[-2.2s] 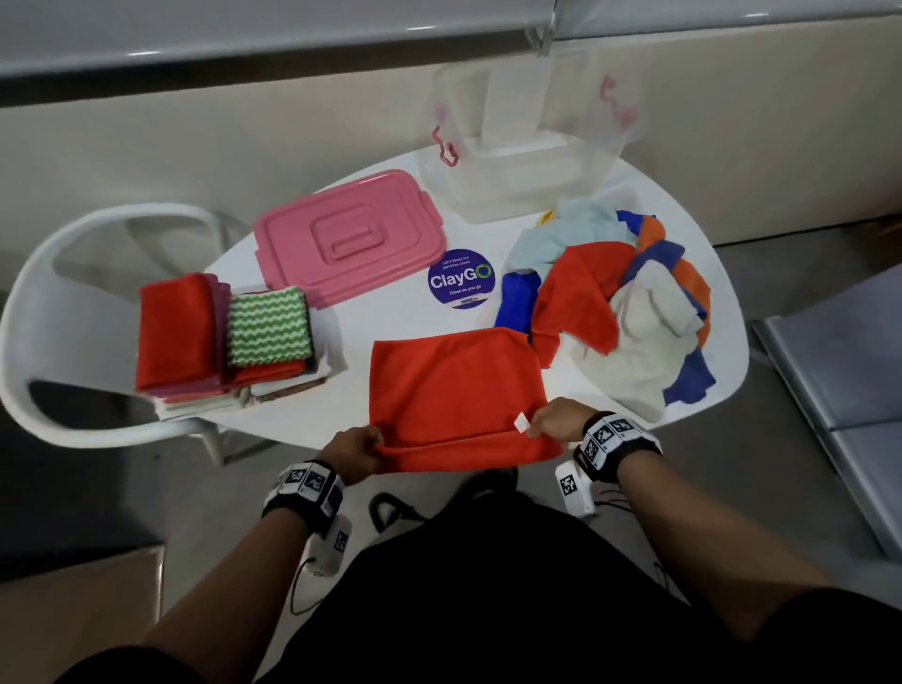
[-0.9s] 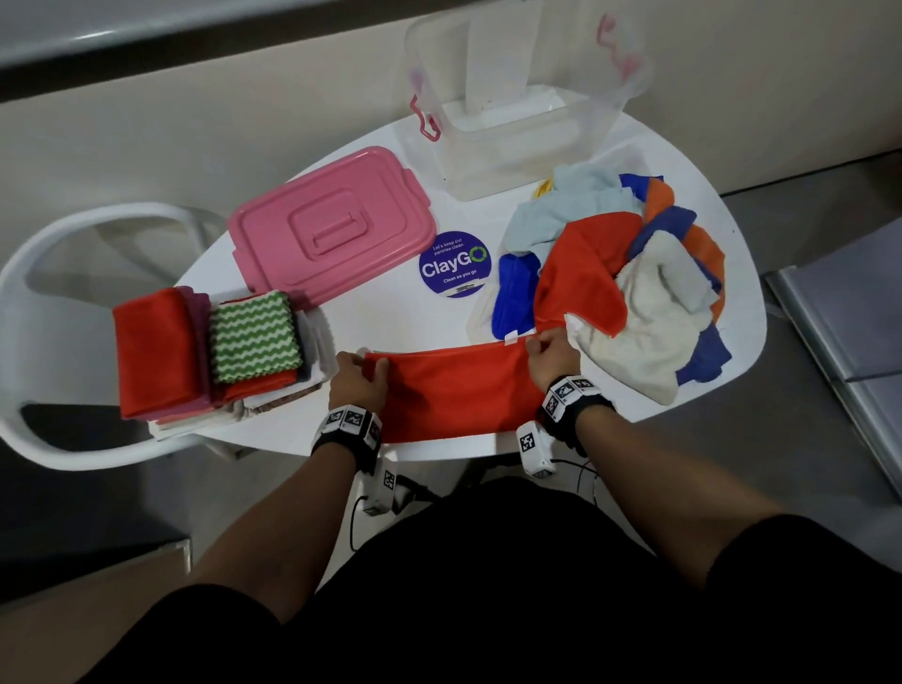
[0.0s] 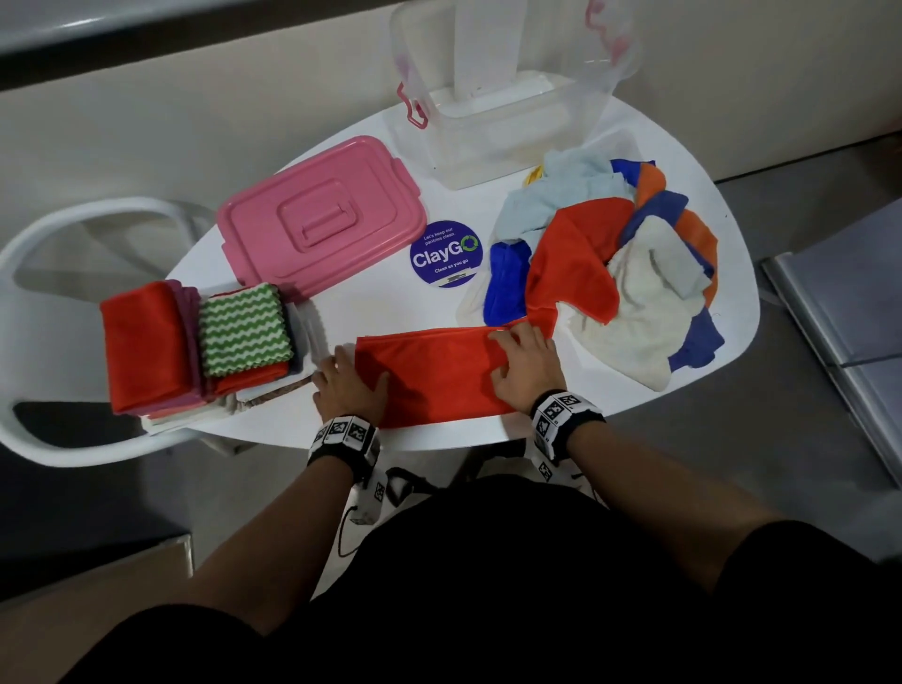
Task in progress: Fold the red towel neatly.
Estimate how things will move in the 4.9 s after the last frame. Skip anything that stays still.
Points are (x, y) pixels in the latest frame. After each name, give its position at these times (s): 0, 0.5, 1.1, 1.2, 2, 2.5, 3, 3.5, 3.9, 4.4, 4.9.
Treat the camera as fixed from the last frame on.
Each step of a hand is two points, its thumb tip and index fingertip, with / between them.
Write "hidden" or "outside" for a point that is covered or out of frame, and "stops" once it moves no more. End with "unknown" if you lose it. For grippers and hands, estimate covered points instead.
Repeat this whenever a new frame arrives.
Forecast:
red towel: (443, 375) (447, 380) (464, 375) (465, 372) (473, 380) (482, 361) (500, 358) (496, 356) (502, 369) (387, 346) (219, 326)
left hand: (384, 378)/(340, 355) (373, 380)/(362, 383) (453, 373)/(432, 368) (456, 374)/(441, 370) (420, 389)/(401, 389) (437, 384)/(445, 337) (480, 337)/(464, 335) (471, 344)/(441, 332) (488, 349)/(456, 341) (371, 306)/(348, 298) (205, 271)/(205, 255)
right hand: (498, 372)/(494, 332) (517, 341)/(523, 340) (475, 394)/(456, 376) (473, 397)/(462, 379) (465, 448)/(463, 420) (481, 399)/(481, 387) (530, 350)/(523, 351) (531, 347)/(531, 326) (536, 356)/(511, 341) (391, 335)/(391, 338) (238, 341)/(243, 330)

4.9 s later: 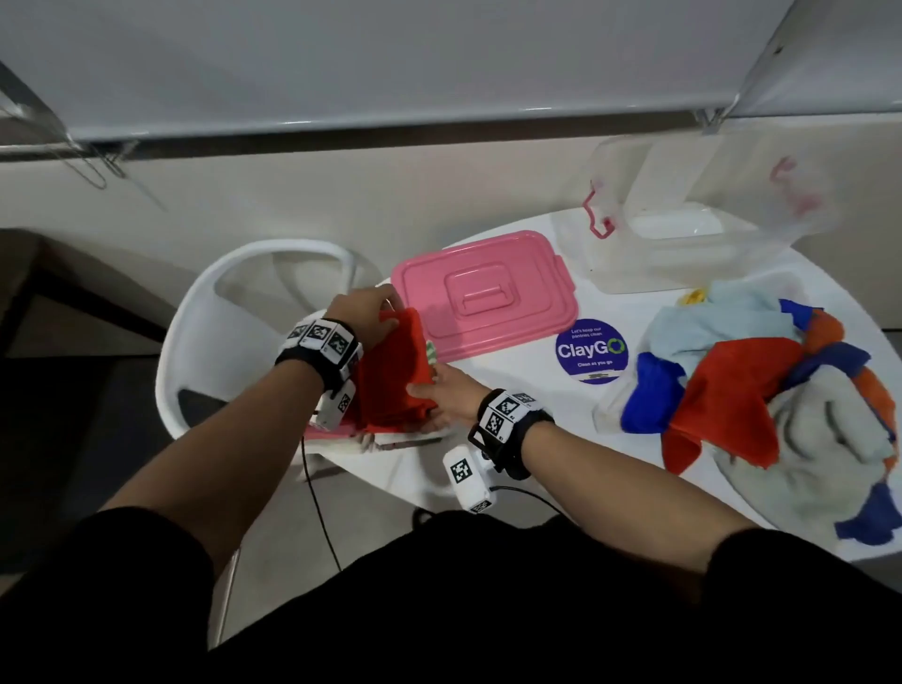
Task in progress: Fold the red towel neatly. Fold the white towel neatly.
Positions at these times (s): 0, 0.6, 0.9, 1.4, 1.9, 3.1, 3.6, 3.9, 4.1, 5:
red towel: (395, 372) (376, 369) (386, 371) (382, 365) (409, 375) stops
white towel: (610, 409) (610, 409) (610, 409) (610, 409) (610, 409) (712, 332) (798, 220) (704, 349) (681, 348) (603, 314)
blue towel: (653, 394) (653, 394) (653, 394) (653, 394) (651, 377) (771, 346) (764, 340) stops
left hand: (394, 321)/(397, 308) (347, 341)/(345, 320) (348, 342)/(348, 322) (351, 333)/(344, 311) (494, 352)/(494, 335) (715, 299)/(715, 287) (877, 108)/(878, 106) (797, 271)/(761, 275) (752, 223)/(735, 270) (633, 232)/(651, 244)
right hand: (408, 390)/(409, 380) (373, 376)/(374, 339) (370, 396)/(379, 357) (361, 391)/(370, 345) (624, 415)/(651, 387) (857, 368)/(834, 362) (874, 381)/outside (758, 350)/(821, 293) (742, 331)/(752, 299) (641, 303)/(651, 274)

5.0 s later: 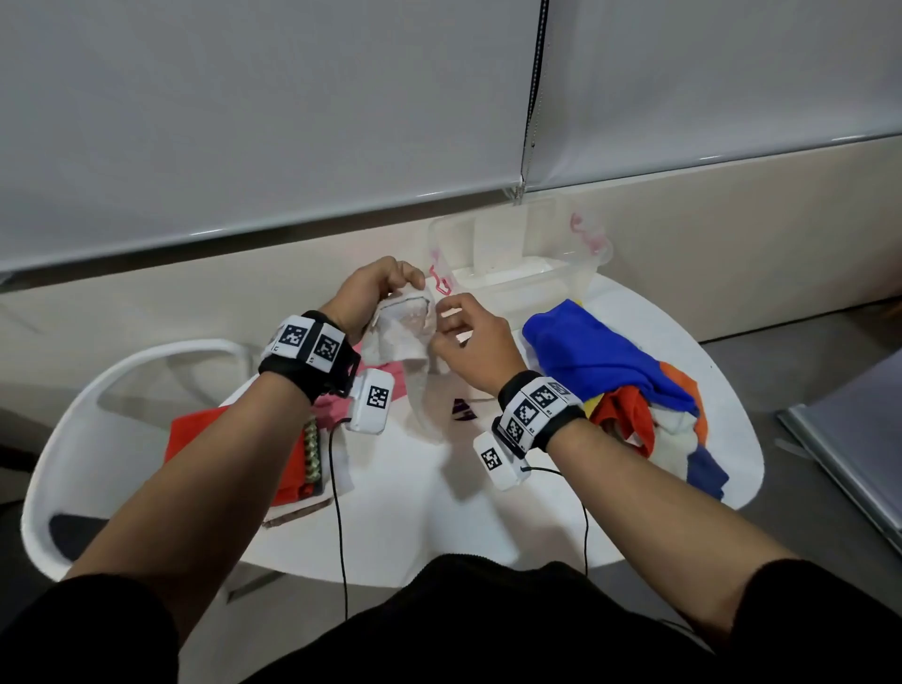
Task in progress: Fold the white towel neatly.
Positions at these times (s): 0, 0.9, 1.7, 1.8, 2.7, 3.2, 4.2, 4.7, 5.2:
white towel: (420, 353) (404, 327) (441, 405) (443, 433) (451, 469) (447, 465) (456, 478) (464, 461) (459, 459)
left hand: (401, 283)/(417, 290) (347, 257)/(346, 249) (405, 403)/(404, 425) (412, 466)/(405, 486) (390, 419)/(388, 431) (382, 406)/(380, 413) (409, 551)/(412, 539) (407, 458)/(401, 459) (396, 448)/(388, 464)
right hand: (433, 337)/(437, 313) (483, 258)/(487, 257) (492, 396)/(504, 402) (493, 464)/(506, 465) (508, 405)/(517, 423) (507, 391)/(512, 402) (518, 530)/(514, 511) (527, 441)/(536, 463) (519, 421)/(527, 421)

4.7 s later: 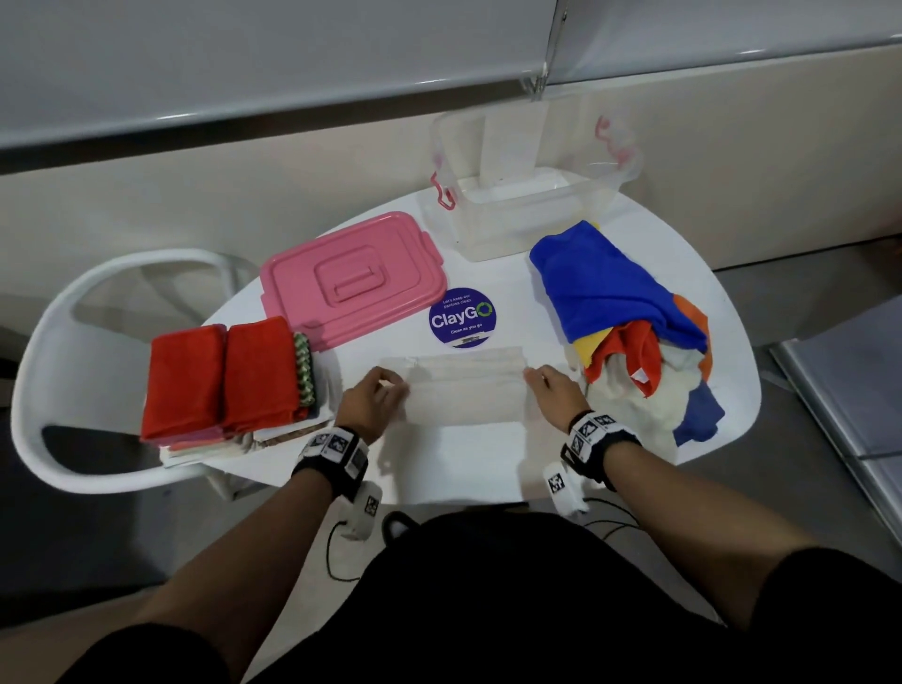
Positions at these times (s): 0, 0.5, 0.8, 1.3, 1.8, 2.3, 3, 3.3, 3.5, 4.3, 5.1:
white towel: (462, 388) (458, 381) (455, 381) (458, 384) (448, 394) (450, 407) (445, 414) (469, 408) (470, 409) (472, 399) (478, 384)
left hand: (404, 385)/(399, 386) (393, 373)/(385, 388) (390, 363)/(379, 376) (392, 369)/(377, 386) (401, 397)/(366, 393) (398, 408)/(375, 417) (390, 412)/(369, 404) (434, 394)/(421, 379) (424, 398)/(419, 377) (438, 464)/(459, 413) (459, 366)/(439, 376)
right hand: (529, 371)/(537, 394) (521, 350)/(529, 350) (521, 343)/(526, 350) (527, 358)/(536, 345) (509, 417)/(496, 402) (485, 430)/(485, 386) (495, 427)/(475, 406) (467, 425)/(458, 414) (463, 425)/(469, 411) (483, 439)/(478, 419) (500, 375)/(512, 373)

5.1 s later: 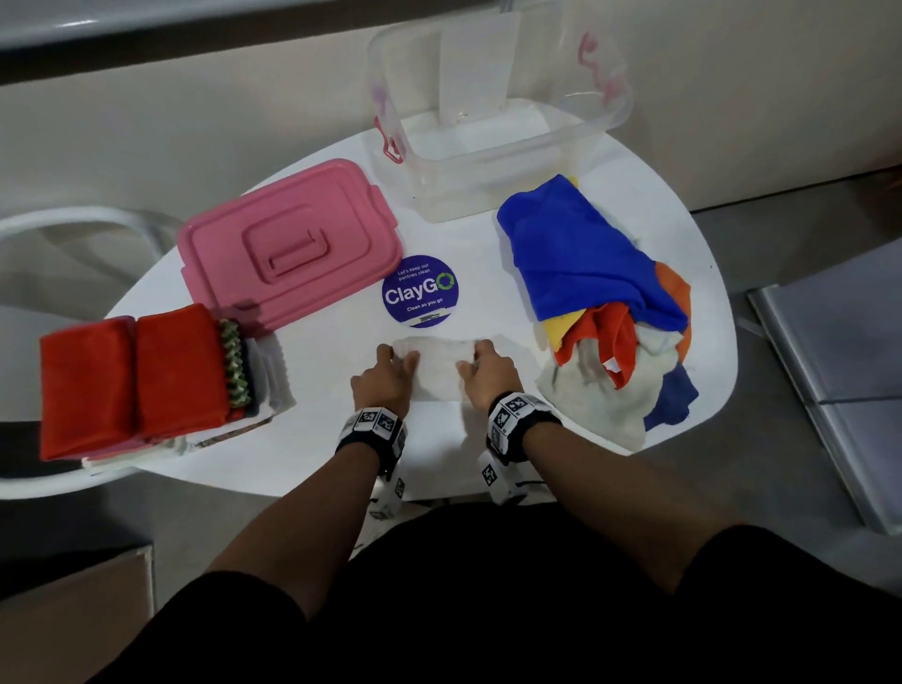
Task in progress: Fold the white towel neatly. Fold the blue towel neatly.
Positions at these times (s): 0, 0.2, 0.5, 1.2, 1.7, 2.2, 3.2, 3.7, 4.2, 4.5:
white towel: (437, 369) (435, 363) (444, 364) (423, 397) (347, 388) (164, 341) (194, 340) (168, 359) stops
left hand: (414, 352)/(393, 362) (405, 344)/(382, 365) (442, 365)/(410, 375) (432, 404)/(399, 424) (329, 386)/(307, 382) (109, 352)/(97, 344) (110, 365)/(88, 334) (102, 332)/(105, 307) (417, 375)/(421, 366) (518, 350)/(515, 327)
right hand: (461, 361)/(474, 356) (462, 350)/(485, 338) (466, 375)/(462, 331) (445, 430)/(453, 424) (348, 387)/(354, 389) (156, 354)/(183, 316) (141, 377)/(138, 334) (217, 328)/(230, 286) (541, 350)/(545, 351) (626, 346)/(656, 346)

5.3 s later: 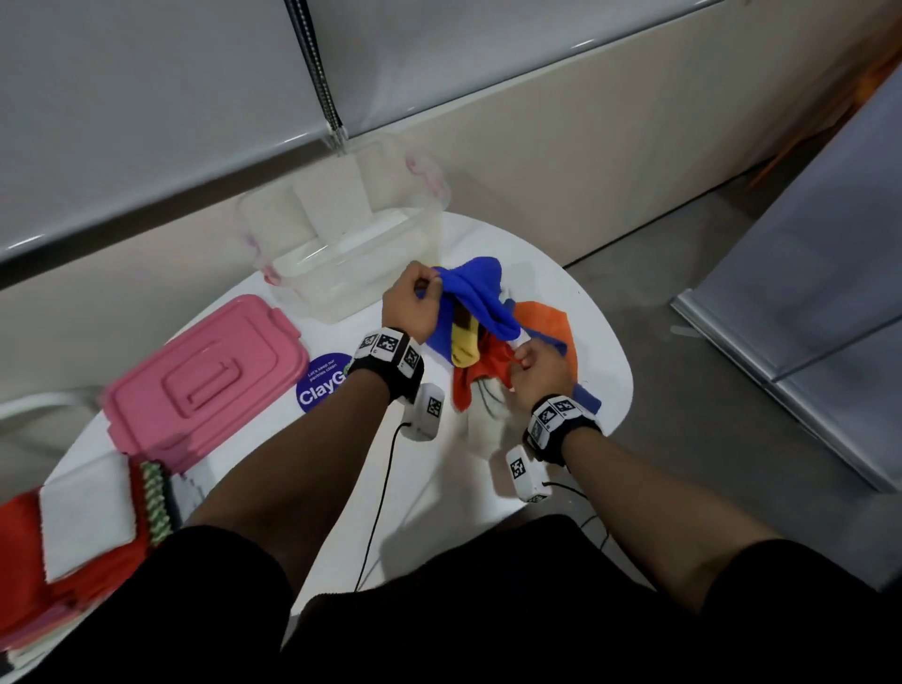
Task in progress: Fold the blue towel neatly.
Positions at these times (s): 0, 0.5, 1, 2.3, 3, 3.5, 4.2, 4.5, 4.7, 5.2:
blue towel: (469, 296) (447, 320) (392, 376) (277, 378) (240, 428) (262, 387) (177, 266) (289, 442) (342, 500) (356, 506)
left hand: (434, 280)/(436, 282) (426, 249)/(426, 281) (373, 342)/(371, 331) (174, 416)/(156, 394) (139, 394)/(149, 399) (189, 460)/(183, 454) outside (215, 529)/(225, 512) (272, 613)/(287, 602) (259, 542)/(265, 543)
right hand: (517, 367)/(516, 357) (471, 294)/(490, 287) (414, 339)/(415, 335) (290, 303)/(299, 314) (314, 391)/(302, 348) (210, 346)/(215, 322) (194, 201)/(206, 179) (334, 479)/(352, 450) (395, 565)/(423, 525) (384, 456)/(401, 449)

